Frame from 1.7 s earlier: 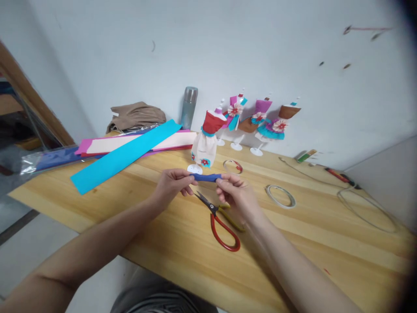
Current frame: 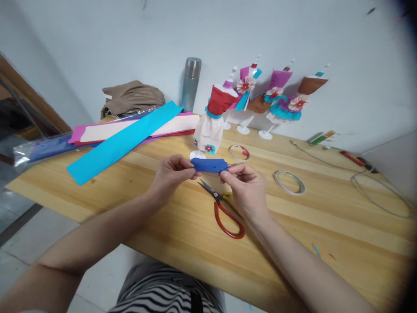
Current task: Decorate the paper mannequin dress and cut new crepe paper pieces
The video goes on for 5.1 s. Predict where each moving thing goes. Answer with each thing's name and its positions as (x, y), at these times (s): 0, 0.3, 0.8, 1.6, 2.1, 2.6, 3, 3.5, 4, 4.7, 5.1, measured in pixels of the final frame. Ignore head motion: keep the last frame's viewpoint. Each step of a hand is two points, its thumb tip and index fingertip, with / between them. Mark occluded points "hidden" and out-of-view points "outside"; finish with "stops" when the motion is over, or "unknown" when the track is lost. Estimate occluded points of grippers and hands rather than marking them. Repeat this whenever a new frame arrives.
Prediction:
dark blue crepe paper piece: (209, 165) (209, 162) (211, 168) (208, 176) (217, 177) (223, 197) (204, 176) (205, 175) (209, 178) (209, 179) (202, 172)
left hand: (198, 170)/(189, 169) (200, 170)/(192, 168) (205, 174)/(201, 175) (196, 158)/(198, 171) (204, 173)/(193, 181) (212, 193)/(210, 195) (206, 169)/(198, 172) (204, 169)/(196, 173) (209, 181)/(206, 182) (197, 178)/(190, 175) (191, 162)/(185, 162)
right hand: (220, 172)/(227, 175) (217, 176)/(222, 167) (218, 172)/(221, 172) (217, 174)/(219, 177) (227, 167)/(233, 171) unknown

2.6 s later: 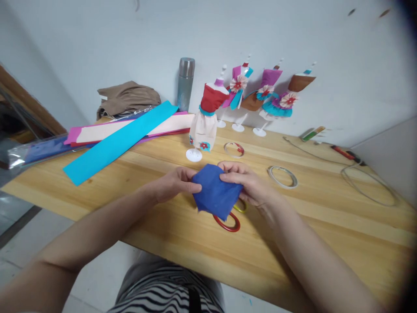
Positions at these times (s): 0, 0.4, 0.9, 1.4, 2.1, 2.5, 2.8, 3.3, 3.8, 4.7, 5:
dark blue crepe paper piece: (216, 190) (199, 172) (200, 171) (203, 174) (204, 175) (198, 169) (201, 167) (205, 165) (207, 163) (207, 152) (208, 153)
left hand: (205, 186)/(205, 190) (200, 165)/(194, 169) (199, 165)/(191, 169) (203, 176)/(201, 178) (192, 174)/(186, 172) (187, 159)/(181, 160) (184, 154)/(182, 157) (187, 156)/(184, 153) (185, 158)/(185, 155) (183, 149)/(179, 152) (185, 151)/(178, 153)

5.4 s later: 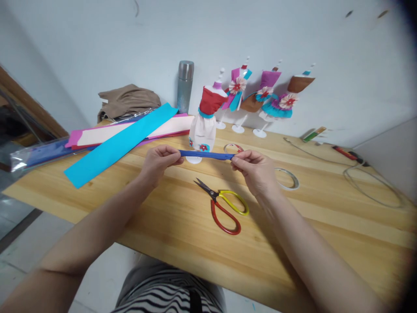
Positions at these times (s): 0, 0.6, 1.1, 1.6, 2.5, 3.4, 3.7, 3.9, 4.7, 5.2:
dark blue crepe paper piece: (207, 155) (206, 160) (209, 183) (198, 170) (202, 165) (205, 183) (202, 180) (204, 185) (205, 175) (205, 174)
left hand: (184, 154)/(177, 155) (179, 147)/(176, 158) (203, 179)/(207, 172) (195, 166)/(194, 167) (194, 169)/(192, 164) (204, 178)/(200, 179) (201, 173)/(199, 176) (202, 174)/(198, 174) (199, 169)/(193, 174) (196, 168)/(193, 165)
right hand: (229, 159)/(236, 159) (235, 156)/(236, 160) (222, 170)/(227, 162) (209, 172)/(218, 146) (210, 172)/(212, 166) (211, 168)/(215, 169) (207, 174)/(207, 174) (205, 178)/(207, 177) (209, 179)/(215, 178) (211, 171)/(222, 178)

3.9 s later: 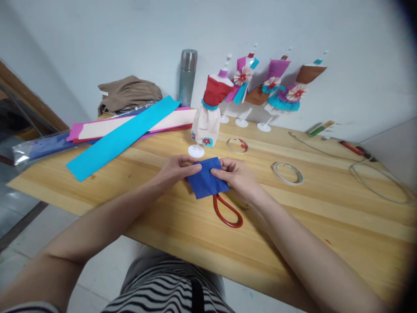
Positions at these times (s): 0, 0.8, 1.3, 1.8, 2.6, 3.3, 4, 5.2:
dark blue crepe paper piece: (207, 178) (208, 169) (208, 168) (207, 161) (206, 166) (207, 172) (209, 169) (208, 164)
left hand: (205, 167)/(201, 168) (202, 163)/(195, 168) (199, 161)/(196, 159) (198, 156)/(194, 163) (201, 162)/(195, 159) (200, 164)/(195, 168) (204, 170)/(200, 168) (198, 162)/(192, 166)
right hand: (208, 171)/(210, 170) (212, 172)/(218, 171) (214, 164)/(226, 172) (215, 162)/(220, 162) (215, 162)/(220, 163) (216, 160)/(209, 165) (213, 161)/(220, 167) (215, 162)/(224, 171)

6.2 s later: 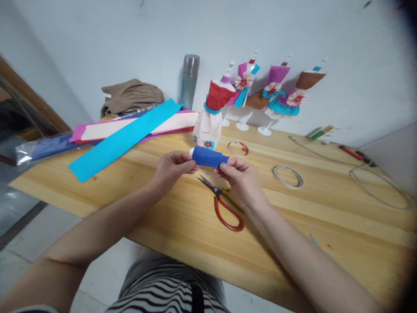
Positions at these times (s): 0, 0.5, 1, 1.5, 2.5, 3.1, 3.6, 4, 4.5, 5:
dark blue crepe paper piece: (209, 157) (206, 158) (208, 165) (205, 172) (207, 168) (209, 164) (207, 162) (210, 161) (210, 163) (203, 174)
left hand: (200, 163)/(192, 164) (201, 165)/(196, 166) (198, 168)/(190, 169) (200, 166)/(190, 170) (200, 163)/(195, 166) (201, 162)/(193, 162) (200, 159)/(192, 163) (195, 155)/(188, 159) (201, 164)/(196, 166) (197, 161)/(192, 165)

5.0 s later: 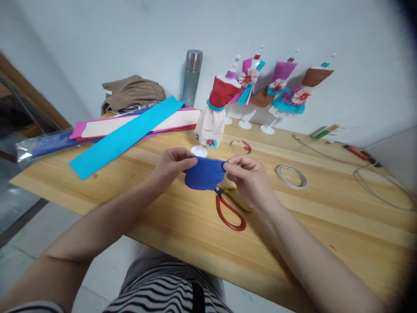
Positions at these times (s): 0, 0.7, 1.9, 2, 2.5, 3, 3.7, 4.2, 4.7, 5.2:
dark blue crepe paper piece: (205, 173) (201, 173) (199, 176) (198, 177) (197, 178) (198, 178) stops
scissors with red and yellow handles: (227, 201) (227, 201) (247, 198) (244, 198) (245, 194) (244, 193) (245, 196) (249, 194) stops
left hand: (200, 160)/(194, 164) (206, 168)/(202, 167) (203, 171)/(203, 167) (203, 172)/(202, 168) (204, 173)/(203, 169) stops
right hand: (220, 164)/(229, 168) (220, 164)/(225, 171) (236, 208)/(233, 192) (229, 204)/(231, 192) (230, 200)/(234, 190) (229, 201)/(235, 188) (234, 201)/(233, 193) (237, 199)/(234, 192) (237, 200)/(238, 194) (230, 200)/(240, 192)

